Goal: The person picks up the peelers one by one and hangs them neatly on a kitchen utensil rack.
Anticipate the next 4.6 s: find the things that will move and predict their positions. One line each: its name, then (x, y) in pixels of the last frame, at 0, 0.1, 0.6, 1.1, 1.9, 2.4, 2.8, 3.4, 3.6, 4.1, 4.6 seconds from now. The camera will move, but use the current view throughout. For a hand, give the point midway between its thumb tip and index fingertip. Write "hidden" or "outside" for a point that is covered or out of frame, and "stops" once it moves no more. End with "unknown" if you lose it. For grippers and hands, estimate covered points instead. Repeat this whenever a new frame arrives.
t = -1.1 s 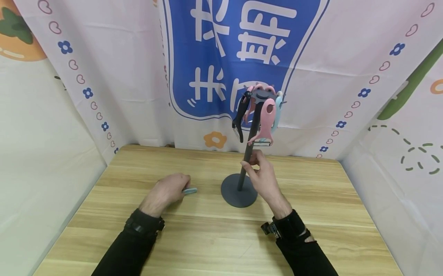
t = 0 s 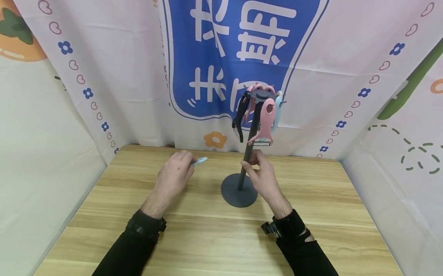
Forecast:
light blue peeler: (197, 162) (197, 160) (197, 156) (201, 151) (216, 136) (225, 127) (234, 120) (242, 110) (246, 109) (249, 110) hidden
left hand: (188, 164) (187, 163) (188, 159) (191, 154) (205, 139) (215, 131) (223, 123) (234, 111) (236, 110) (238, 114) unknown

